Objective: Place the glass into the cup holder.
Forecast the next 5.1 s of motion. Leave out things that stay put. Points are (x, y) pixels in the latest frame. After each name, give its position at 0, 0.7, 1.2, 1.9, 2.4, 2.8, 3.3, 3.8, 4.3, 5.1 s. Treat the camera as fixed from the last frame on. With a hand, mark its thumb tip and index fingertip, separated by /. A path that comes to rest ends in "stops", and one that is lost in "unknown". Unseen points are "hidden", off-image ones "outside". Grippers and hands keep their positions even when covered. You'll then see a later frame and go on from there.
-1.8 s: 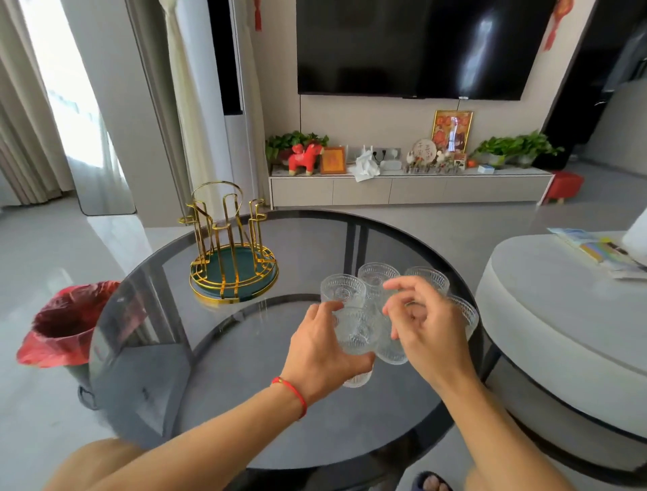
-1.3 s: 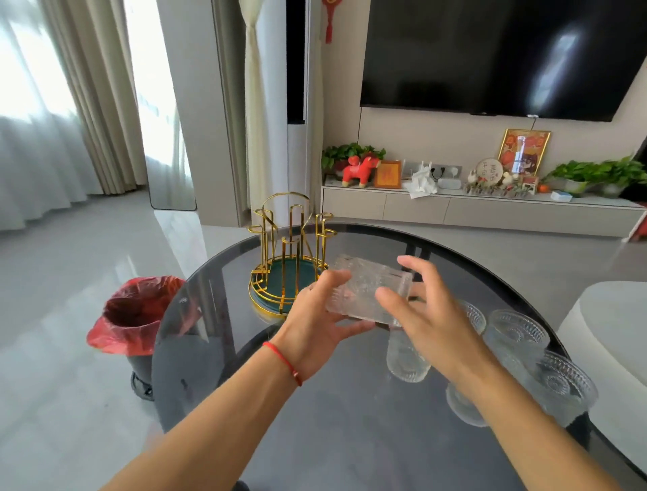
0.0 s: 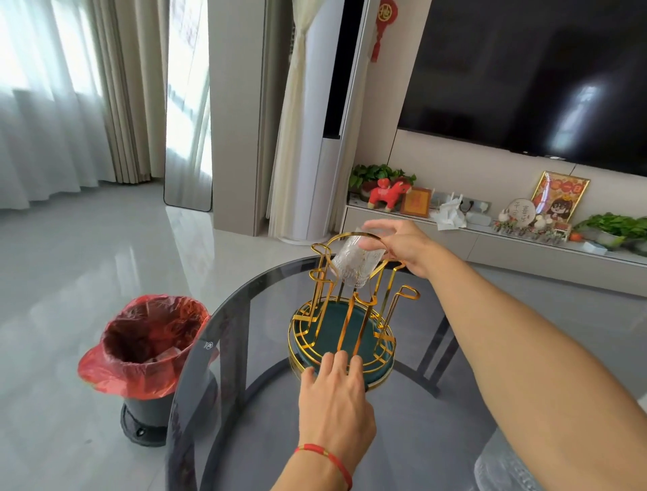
clear ribbed glass: (502, 468) (502, 468) (523, 459) (443, 408) (453, 390) (443, 239) (336, 213) (321, 258) (315, 270) (315, 270)
left hand: (359, 392)/(356, 359) (377, 398)/(370, 366) outside/(509, 406) (460, 400)/(413, 366) (359, 371)/(353, 354) (345, 376)/(350, 370) (349, 370)/(345, 366) (352, 369)/(345, 362) (354, 368)/(348, 367) outside
right hand: (358, 247)/(363, 226) (401, 265)/(391, 242) (591, 422)/(570, 400) (499, 453)/(498, 408) (501, 392)/(486, 380) (482, 234)/(465, 230) (332, 192)/(348, 173) (310, 240)/(323, 220) (321, 231)/(323, 227) (635, 479)/(598, 454)

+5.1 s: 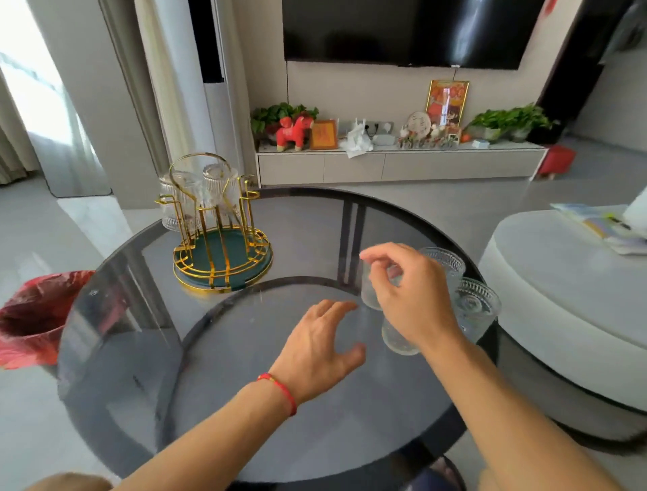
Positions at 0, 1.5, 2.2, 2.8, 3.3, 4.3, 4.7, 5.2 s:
clear ribbed glass: (401, 330) (288, 262) (270, 174) (251, 197) stops
clear ribbed glass: (376, 285) (376, 285) (376, 285) (376, 285) (376, 285) (379, 278) (311, 293) (305, 276)
left hand: (363, 347)/(357, 302) (243, 249)/(252, 266) (235, 282)/(234, 276) (239, 279)/(234, 275) (245, 286)/(237, 278) (400, 286)/(367, 236) (313, 284)/(293, 273) (237, 275)/(236, 281)
right hand: (379, 262)/(361, 256) (298, 256)/(311, 241) (265, 147)/(291, 149) (236, 197)/(244, 166) (256, 189)/(263, 173) (423, 259)/(404, 250) (350, 273)/(348, 263) (312, 264)/(305, 265)

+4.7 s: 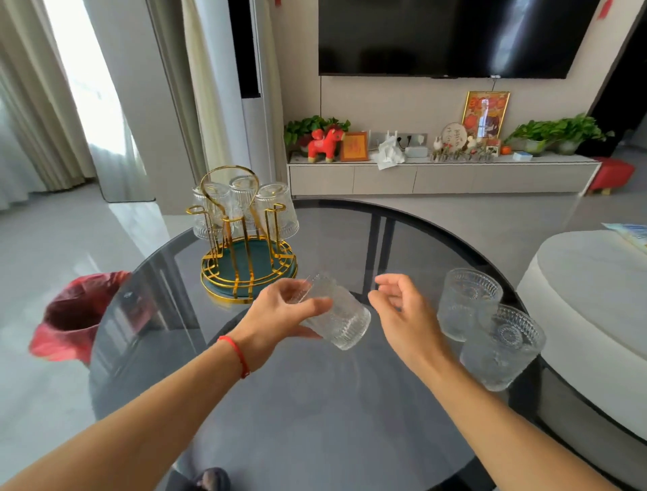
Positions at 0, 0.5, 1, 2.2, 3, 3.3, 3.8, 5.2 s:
clear ribbed glass: (333, 311) (326, 292) (228, 182) (203, 232) stops
clear ribbed glass: (501, 346) (501, 346) (501, 346) (501, 346) (501, 346) (500, 344) (394, 344) (270, 216)
left hand: (334, 303)/(316, 289) (260, 287)/(259, 293) (248, 300)/(246, 282) (259, 318)/(251, 280) (442, 397)/(435, 336) (524, 380)/(481, 303) (417, 346)/(377, 302) (269, 304)/(264, 294)
right hand: (374, 293)/(373, 281) (334, 282)/(328, 281) (216, 170)/(251, 143) (221, 225)/(226, 200) (513, 286)/(507, 268) (551, 299)/(526, 315) (454, 322)/(441, 330) (257, 197)/(285, 177)

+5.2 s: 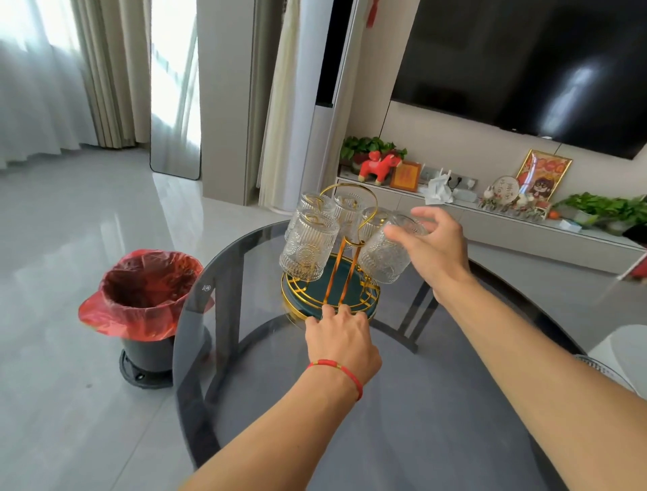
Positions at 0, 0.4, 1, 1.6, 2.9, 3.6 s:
clear ribbed glass: (390, 247) (379, 258) (389, 268) (389, 268) (389, 268) hidden
clear ribbed glass: (605, 375) (605, 375) (577, 380) (551, 385) (372, 236) (345, 266)
left hand: (364, 340)/(354, 325) (365, 340)/(352, 326) (428, 364)/(434, 336) (450, 387)/(449, 354) (343, 351)/(330, 305) (337, 359)/(331, 307)
right hand: (385, 225)/(410, 209) (366, 245)/(382, 218) (535, 370)/(557, 337) (521, 391)/(560, 366) (363, 229)/(386, 183) (333, 244)/(351, 224)

